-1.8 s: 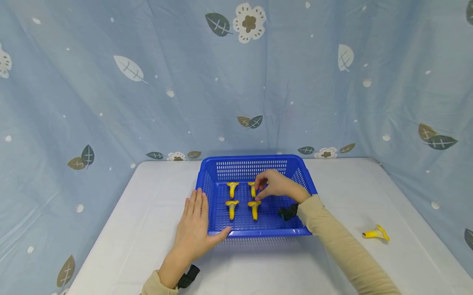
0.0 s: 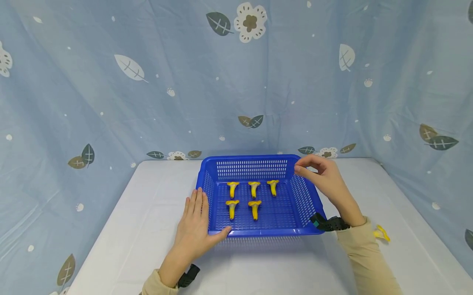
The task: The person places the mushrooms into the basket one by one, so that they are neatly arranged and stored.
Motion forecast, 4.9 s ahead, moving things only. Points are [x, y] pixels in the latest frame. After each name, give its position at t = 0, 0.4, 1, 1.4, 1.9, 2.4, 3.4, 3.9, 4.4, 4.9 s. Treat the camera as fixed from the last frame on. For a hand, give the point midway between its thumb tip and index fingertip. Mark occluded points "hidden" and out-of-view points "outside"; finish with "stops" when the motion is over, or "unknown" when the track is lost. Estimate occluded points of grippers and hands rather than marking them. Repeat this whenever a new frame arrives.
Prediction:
yellow chanterelle mushroom: [379, 234] [379, 234] [379, 234] [379, 234] [375, 233] [376, 235] [364, 225] [357, 220] [348, 213] [333, 203]
right hand: [296, 168] [328, 175] [375, 197] [380, 217] [376, 231] [377, 231] [366, 220] [357, 212] [347, 204] [329, 194]

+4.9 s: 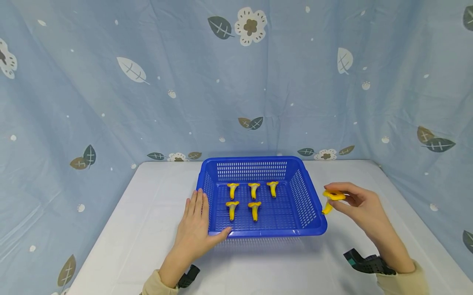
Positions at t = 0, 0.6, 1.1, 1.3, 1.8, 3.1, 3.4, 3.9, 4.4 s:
yellow chanterelle mushroom: [331, 202] [311, 191] [296, 184] [291, 183] [279, 181] [274, 200] [276, 206] stops
right hand: [328, 195] [308, 184] [292, 179] [287, 179] [273, 176] [273, 197] [277, 203] stops

